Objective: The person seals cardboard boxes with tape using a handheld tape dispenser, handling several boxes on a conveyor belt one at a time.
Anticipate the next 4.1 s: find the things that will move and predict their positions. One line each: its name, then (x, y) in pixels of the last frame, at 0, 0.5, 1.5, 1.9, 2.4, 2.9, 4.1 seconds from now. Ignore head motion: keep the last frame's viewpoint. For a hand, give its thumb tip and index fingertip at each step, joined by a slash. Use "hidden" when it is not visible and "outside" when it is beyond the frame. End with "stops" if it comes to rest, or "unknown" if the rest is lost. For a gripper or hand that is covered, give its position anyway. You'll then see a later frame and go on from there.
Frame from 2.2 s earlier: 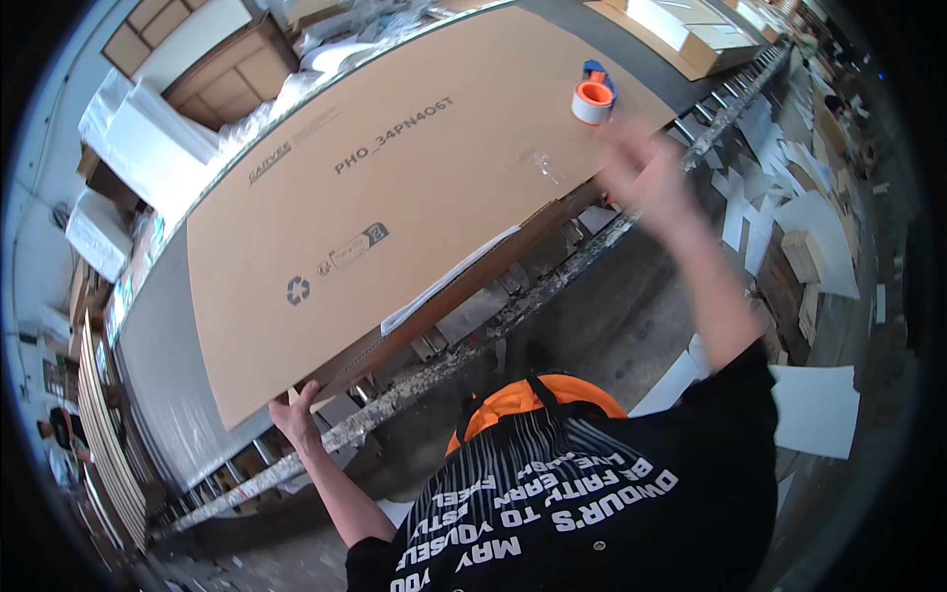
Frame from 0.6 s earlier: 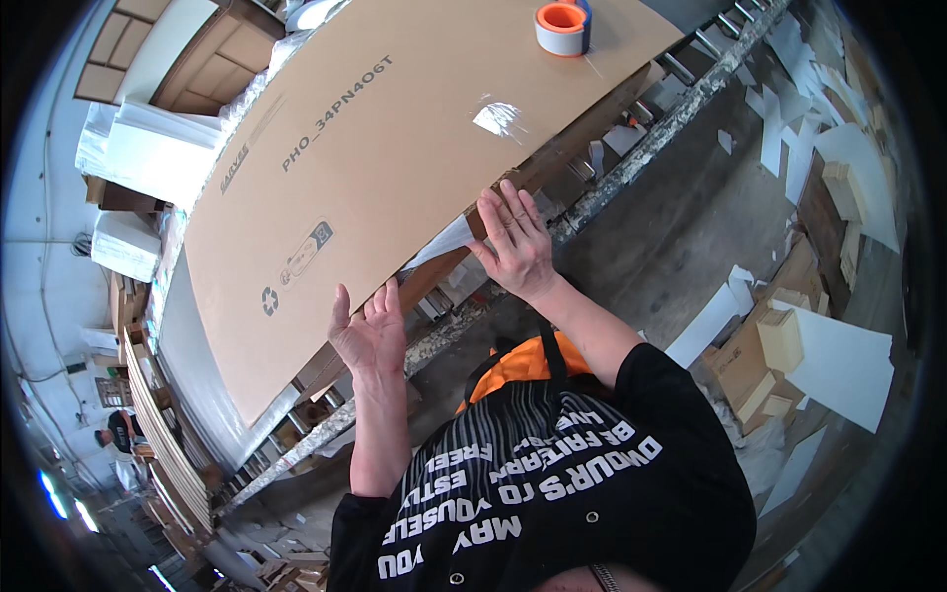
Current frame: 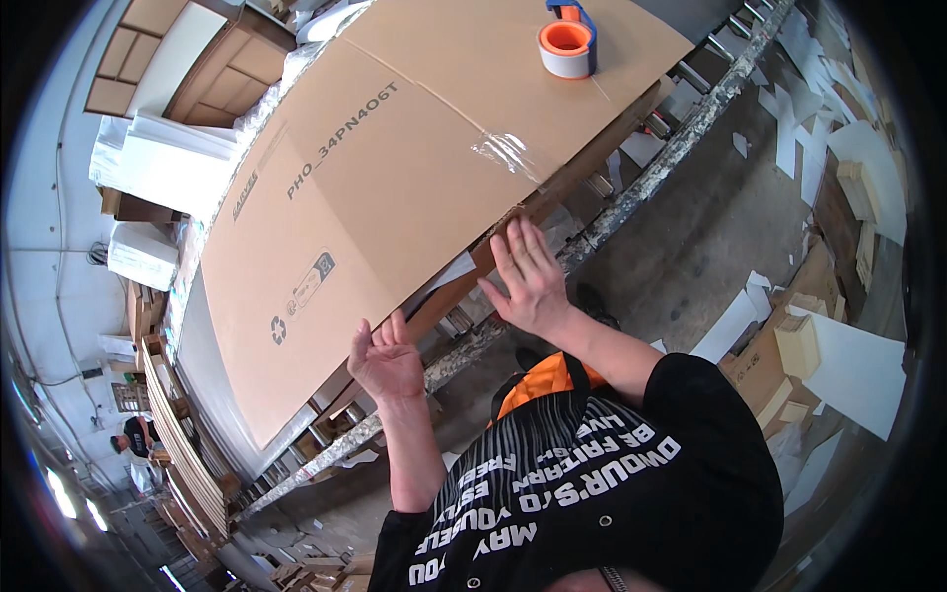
large flat cardboard box: (385, 185) (383, 185) (393, 204) (382, 201) (378, 200) (370, 194) (386, 191)
left hand: (357, 321)/(358, 305) (390, 283)/(394, 261) (387, 288)/(406, 280) (322, 373)/(332, 369) (333, 363)/(333, 363) (340, 406)/(307, 387) (327, 404)/(323, 400)
right hand: (490, 278)/(496, 234) (491, 271)/(492, 219) (474, 292)/(472, 276) (467, 295)/(473, 276) (429, 335)/(420, 315) (441, 314)/(440, 310) (221, 216)/(234, 187)

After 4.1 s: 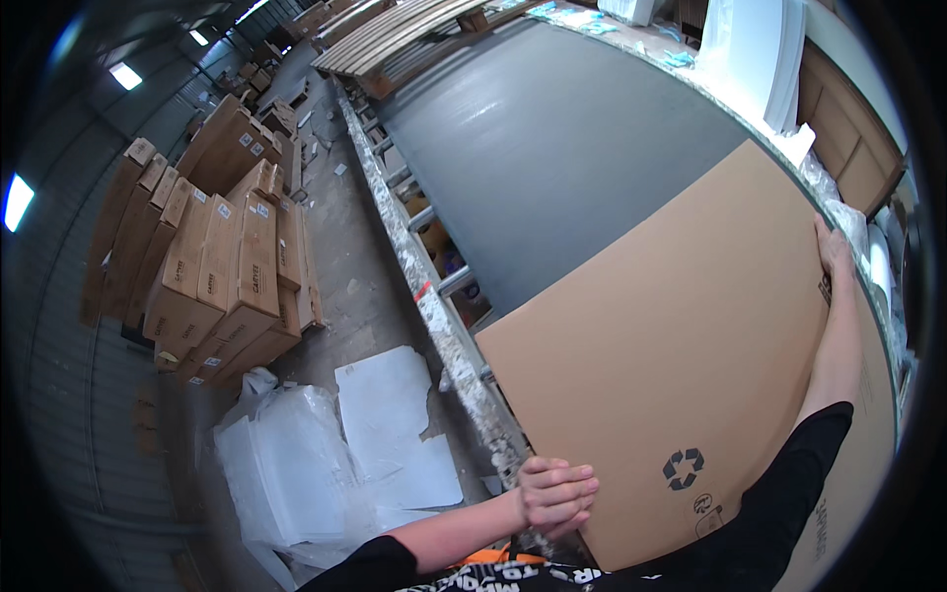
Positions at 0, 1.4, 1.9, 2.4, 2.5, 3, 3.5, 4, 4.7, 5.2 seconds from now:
large flat cardboard box: (762, 466) (739, 454) (734, 435) stops
blue and orange tape dispenser: hidden hidden hidden hidden hidden hidden hidden (657, 590) (543, 452) (501, 498)
nearly empty white tape roll: hidden hidden hidden hidden hidden hidden hidden (637, 588) (523, 477) hidden
left hand: (578, 510)/(585, 495) (576, 543)/(657, 532) (565, 516)/(650, 524) (565, 511)/(648, 513) unknown
right hand: (815, 219)/(831, 238) outside outside outside outside outside unknown

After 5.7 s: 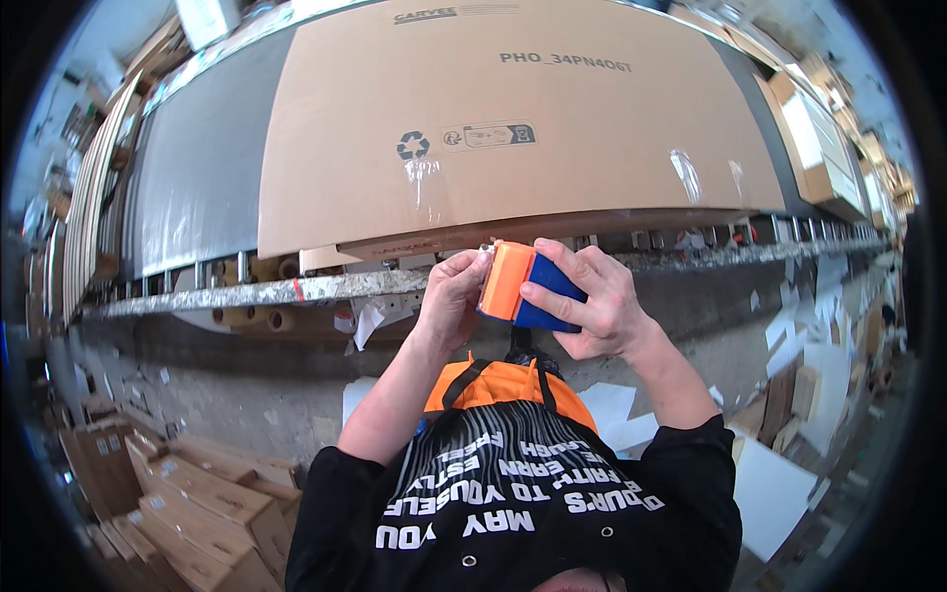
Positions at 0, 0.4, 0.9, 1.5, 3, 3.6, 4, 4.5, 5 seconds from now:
blue and orange tape dispenser: (530, 286) (563, 248) (537, 215) (568, 211) (796, 288) (679, 235) (676, 180) (557, 147) (471, 189)
nearly empty white tape roll: hidden hidden hidden hidden hidden (674, 251) (669, 194) (552, 168) (486, 211)
left hand: (484, 253)/(503, 258) (322, 261)/(329, 263) (342, 235)/(312, 250) (372, 231)/(364, 210) (684, 203)/(685, 167) (418, 241)/(376, 182) (451, 232)/(410, 191) (466, 235)/(461, 164) (454, 234)/(441, 165)
right hand: (560, 312)/(524, 285) (603, 280)/(560, 263) (605, 243)/(555, 225) (564, 254)/(548, 229) (774, 318)/(770, 306) (689, 245)/(672, 187) (691, 179)/(680, 157) (578, 142)/(580, 112) (468, 175)/(487, 163)

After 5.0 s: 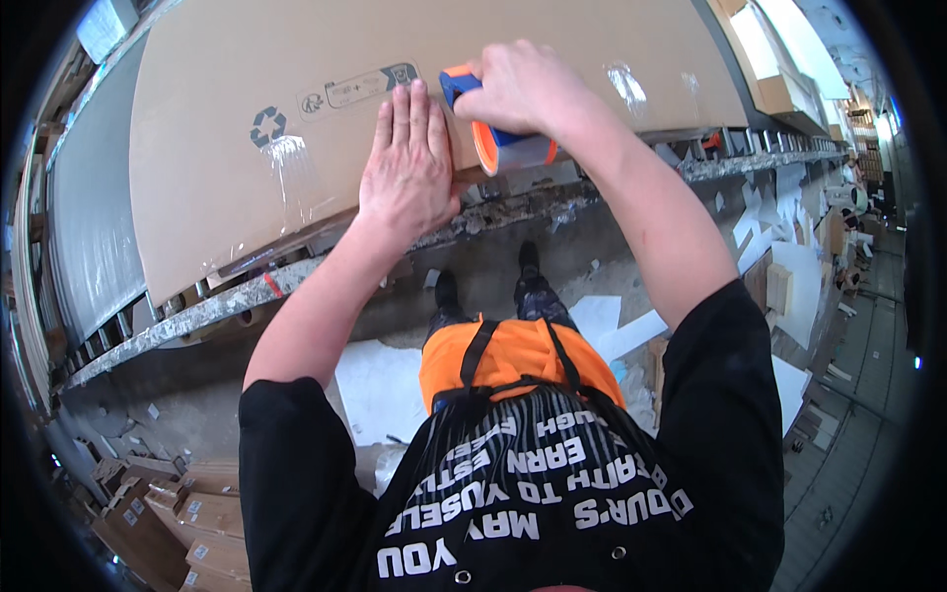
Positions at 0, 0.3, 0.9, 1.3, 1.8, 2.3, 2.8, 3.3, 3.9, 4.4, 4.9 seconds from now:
large flat cardboard box: (436, 44) (436, 44) (436, 44) (436, 44) (415, 18) (406, 16) (365, 35) (396, 47) (431, 61) (444, 75) (416, 88)
blue and orange tape dispenser: (494, 126) (509, 230) (438, 232) (655, 196) (634, 126) (464, 198) stops
nearly empty white tape roll: (515, 151) (551, 165) (616, 193) (652, 212) (630, 149) (447, 213) stops
left hand: (453, 180)/(428, 101) (455, 174)/(438, 96) (481, 172)/(475, 86) (401, 154)/(357, 130) (254, 68)/(236, 49) (573, 102)/(549, 96) (573, 102)/(550, 107) (478, 235)/(435, 234) (253, 281)/(229, 305) (467, 333)/(459, 280) (470, 304)/(492, 268)
right hand: (476, 108)/(489, 92) (508, 244)/(519, 200) (477, 257)/(469, 223) (669, 216)/(665, 159) (658, 138)/(671, 104) outside outside (663, 86)/(663, 93) (628, 217)/(631, 226) (610, 256)/(634, 233) (641, 273)/(621, 267)

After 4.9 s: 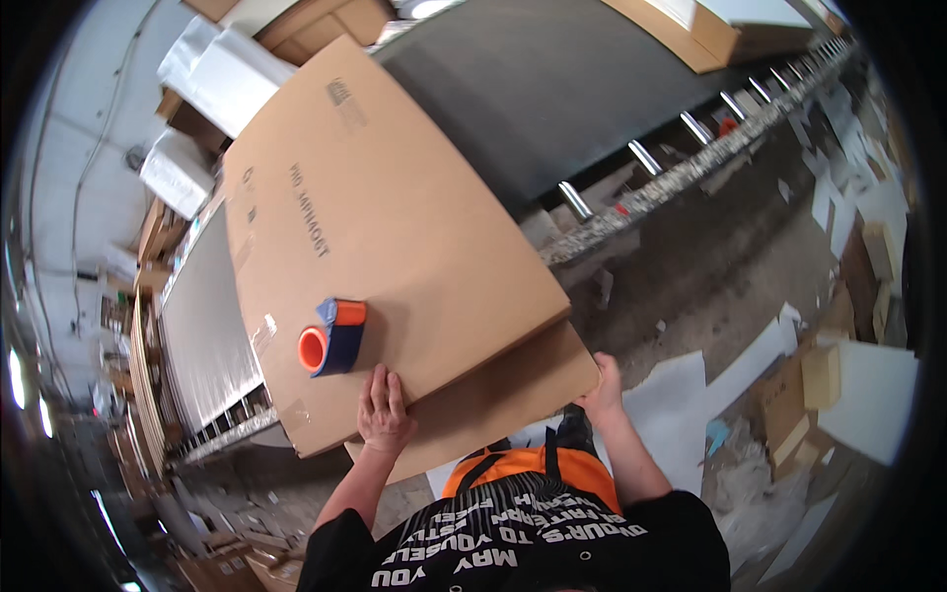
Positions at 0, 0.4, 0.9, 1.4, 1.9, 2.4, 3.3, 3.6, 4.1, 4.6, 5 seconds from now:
blue and orange tape dispenser: (333, 339) (333, 339) (369, 321) (522, 410) (504, 404) (279, 423) (292, 499) (281, 500) (250, 430) (309, 483) (297, 490)
nearly empty white tape roll: (317, 349) (317, 349) (356, 348) hidden hidden hidden (253, 529) (240, 530) hidden hidden hidden
left hand: (410, 400)/(395, 373) (479, 375)/(464, 329) (476, 370)/(468, 323) (450, 378)/(440, 342) (434, 381)/(422, 344) (327, 439)/(300, 414) (320, 444)/(294, 420) (320, 443)/(293, 420) (318, 442)/(290, 421) (312, 446)/(287, 422) (305, 449)/(304, 424)
right hand: (600, 344)/(588, 341) (507, 329)/(522, 323) (389, 317)/(390, 284) (537, 404)/(541, 377) (512, 420)/(517, 402) (306, 431)/(300, 407) (322, 495)/(311, 473) (307, 496)/(300, 467) (271, 435)/(277, 413) (331, 490)/(329, 457) (326, 501)/(314, 469)

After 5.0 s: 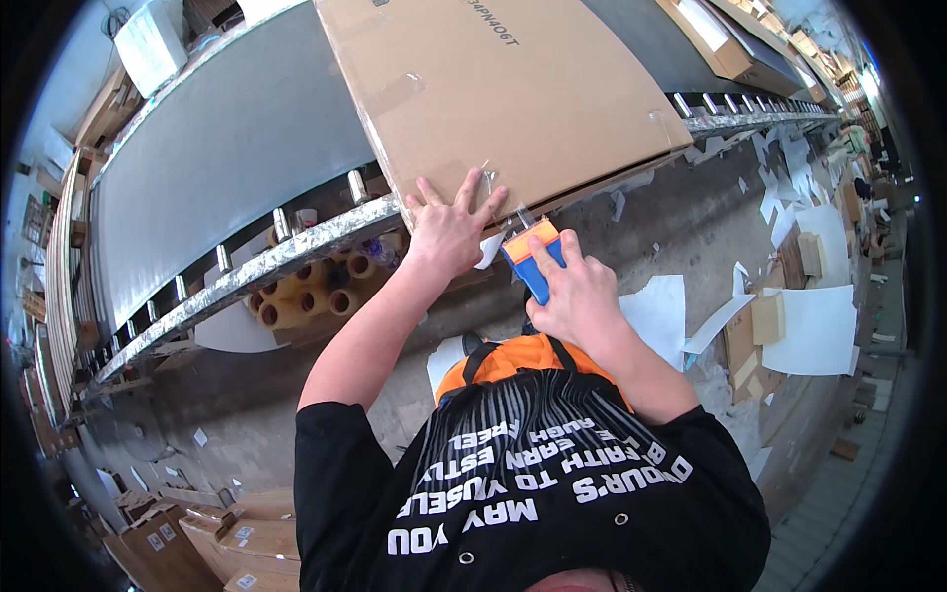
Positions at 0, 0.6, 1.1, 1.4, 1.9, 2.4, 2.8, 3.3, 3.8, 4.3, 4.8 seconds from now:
blue and orange tape dispenser: (537, 262) (510, 258) (524, 329) (478, 342) (358, 389) (265, 475) (389, 526) (503, 501) (464, 528) (280, 478) (199, 422)
nearly empty white tape roll: hidden hidden hidden (392, 450) (283, 482) (200, 443) (216, 436) (170, 367) (170, 367) hidden hidden
full yellowish tape roll: hidden hidden hidden (272, 310) (272, 310) (272, 310) (272, 310) (272, 310) (274, 295) (203, 405) (196, 447)
left hand: (470, 241)/(500, 191) (465, 251)/(490, 198) (460, 246)/(469, 187) (450, 355)/(473, 339) (369, 419)/(379, 398) (275, 486)/(284, 481) (384, 536)/(394, 527) (499, 506)/(511, 513) (455, 540)/(470, 534) (285, 490)/(289, 484) (202, 469)/(205, 425)
right hand: (541, 299)/(539, 240) (514, 282)/(519, 246) (540, 339)/(523, 297) (486, 360)/(457, 288) (385, 430)/(352, 380) (271, 401)/(273, 381) (280, 418)/(268, 403) (235, 323)/(223, 303) (281, 299)/(283, 289) (224, 412)/(218, 404) (218, 471)/(225, 456)

